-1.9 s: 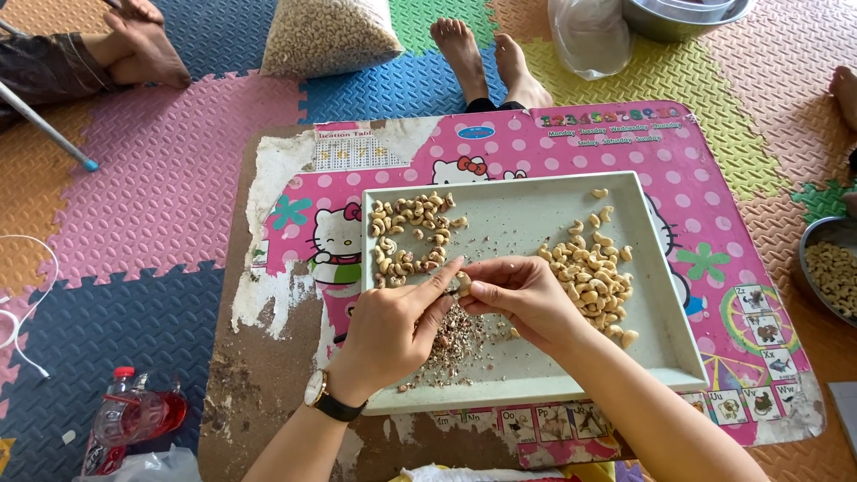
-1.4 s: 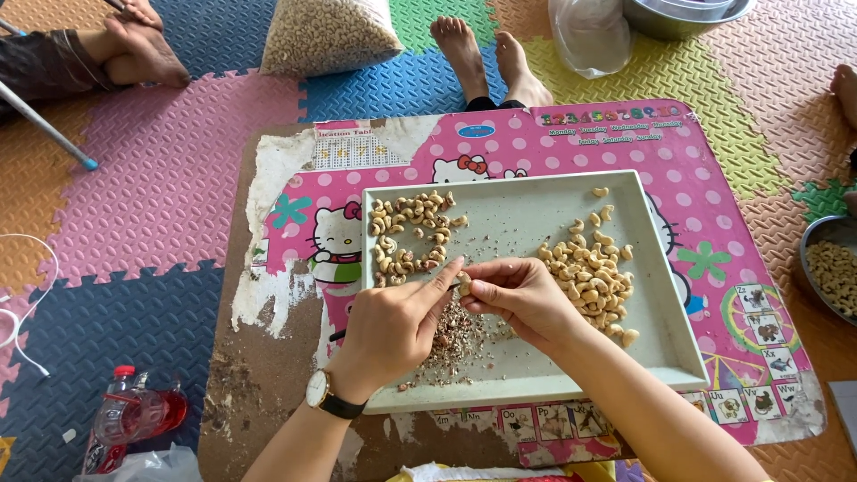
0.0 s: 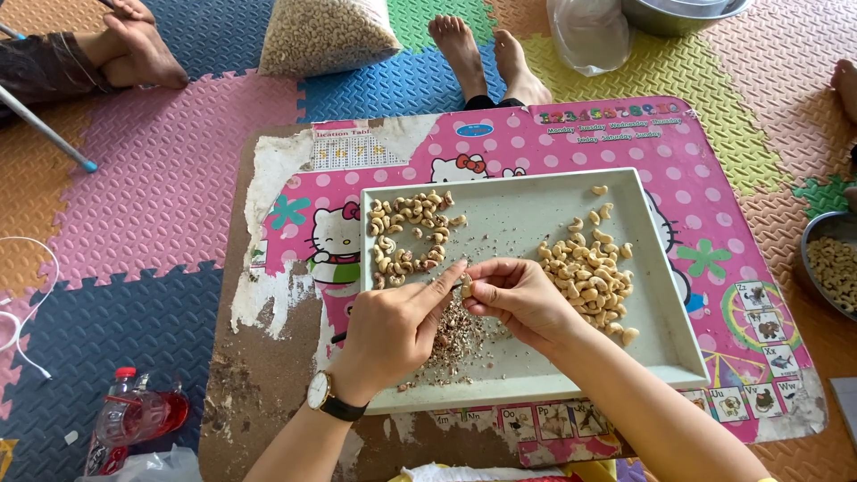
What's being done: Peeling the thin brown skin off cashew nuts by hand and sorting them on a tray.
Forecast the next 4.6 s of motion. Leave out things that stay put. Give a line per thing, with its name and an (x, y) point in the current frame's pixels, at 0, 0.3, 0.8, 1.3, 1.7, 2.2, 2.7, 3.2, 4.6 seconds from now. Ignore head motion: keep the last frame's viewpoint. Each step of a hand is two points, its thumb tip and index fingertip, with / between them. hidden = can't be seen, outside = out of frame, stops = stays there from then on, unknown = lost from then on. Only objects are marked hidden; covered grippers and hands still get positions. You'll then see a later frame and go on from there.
small black-handled peeling knife: (453, 288) (451, 288) (452, 291) (452, 289) (429, 287) (420, 278) (449, 288) stops
left hand: (447, 295)/(467, 261) (448, 292)/(468, 255) (449, 297)/(469, 263) (442, 293)/(464, 266) (442, 287)/(445, 235) (433, 272)/(429, 222) (453, 289)/(472, 248) (445, 290)/(465, 260) (437, 286)/(462, 263)

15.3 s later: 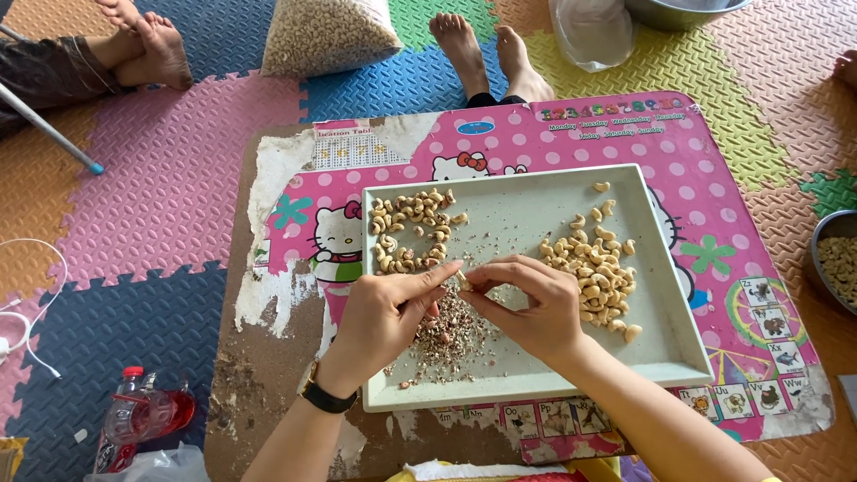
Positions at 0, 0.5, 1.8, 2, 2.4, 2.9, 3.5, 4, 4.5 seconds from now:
small black-handled peeling knife: (439, 287) (432, 288) (427, 291) (327, 341) (333, 317) (368, 320) (382, 299) (439, 312) (435, 284)
cashew nut: hidden hidden hidden hidden hidden hidden hidden (463, 251) (455, 273)
left hand: (441, 290)/(462, 264) (443, 293)/(459, 261) (442, 291)/(456, 259) (433, 284)/(450, 252) (440, 304)/(431, 306) (449, 338)/(447, 328) (472, 334)/(469, 318) (453, 322)/(469, 285) (435, 295)/(445, 249)
right hand: (467, 291)/(471, 276) (466, 289)/(470, 276) (466, 286)/(467, 275) (466, 279)/(462, 265) (546, 266)/(544, 255) (419, 231)/(409, 230) (388, 223)/(378, 217) (477, 253)/(462, 234) (471, 281)/(454, 264)

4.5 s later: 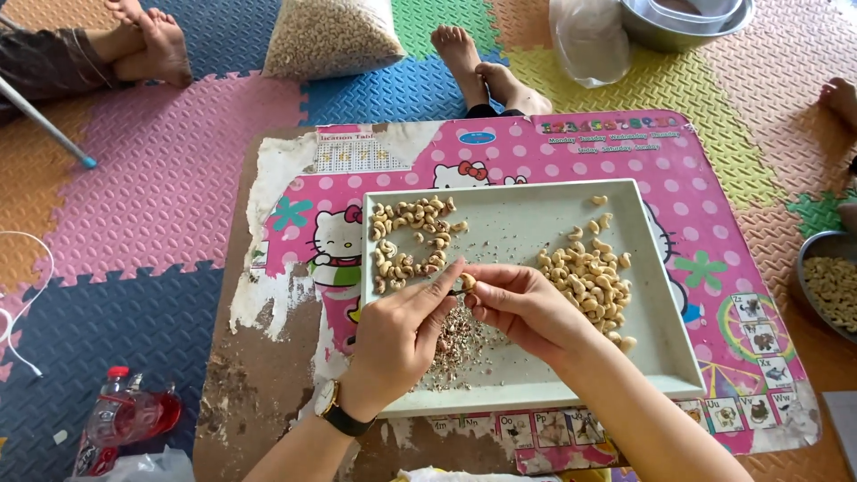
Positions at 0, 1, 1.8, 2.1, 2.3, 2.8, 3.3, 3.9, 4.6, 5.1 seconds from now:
left hand: (450, 303)/(463, 258) (451, 309)/(472, 266) (454, 311)/(479, 269) (452, 312)/(479, 270) (449, 315)/(479, 273) (448, 316)/(478, 275) (448, 316)/(479, 277) (451, 310)/(477, 267) stops

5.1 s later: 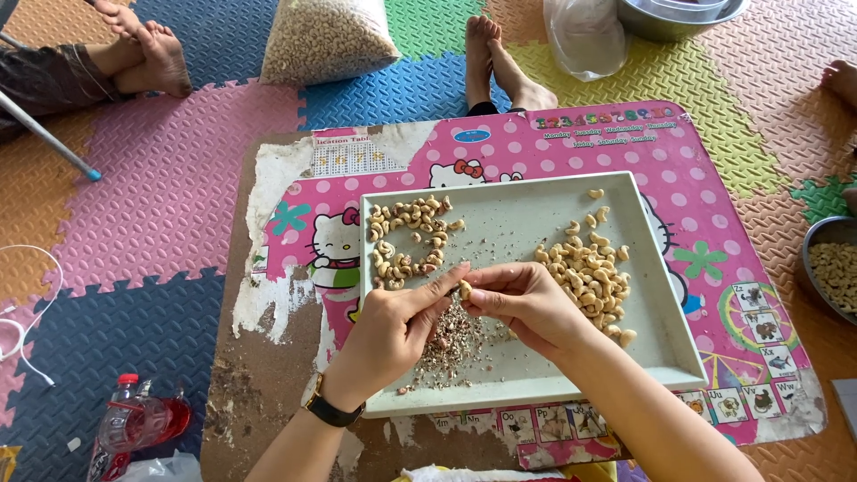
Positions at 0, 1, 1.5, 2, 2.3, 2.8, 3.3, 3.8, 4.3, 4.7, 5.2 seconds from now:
small black-handled peeling knife: (451, 292) (444, 288) (450, 289) (449, 286) (386, 304) (352, 302) (336, 305) (438, 292) (447, 292) (334, 338) (441, 293)
left hand: (444, 307)/(469, 267) (443, 302)/(446, 286) (441, 310)/(464, 264) (442, 308)/(460, 263) (417, 285)/(423, 242) (383, 270)/(388, 229) (368, 271)/(375, 229) (436, 305)/(449, 258) (434, 303)/(454, 261) (427, 299)/(452, 258) (446, 294)/(460, 256)
right hand: (479, 297)/(468, 281) (472, 306)/(465, 283) (475, 296)/(469, 267) (473, 301)/(471, 259) (500, 285)/(485, 273) (424, 241)/(413, 232) (392, 240)/(389, 228) (477, 287)/(461, 270) (477, 292)/(468, 275) (475, 288)/(464, 278) (469, 289)/(462, 270)

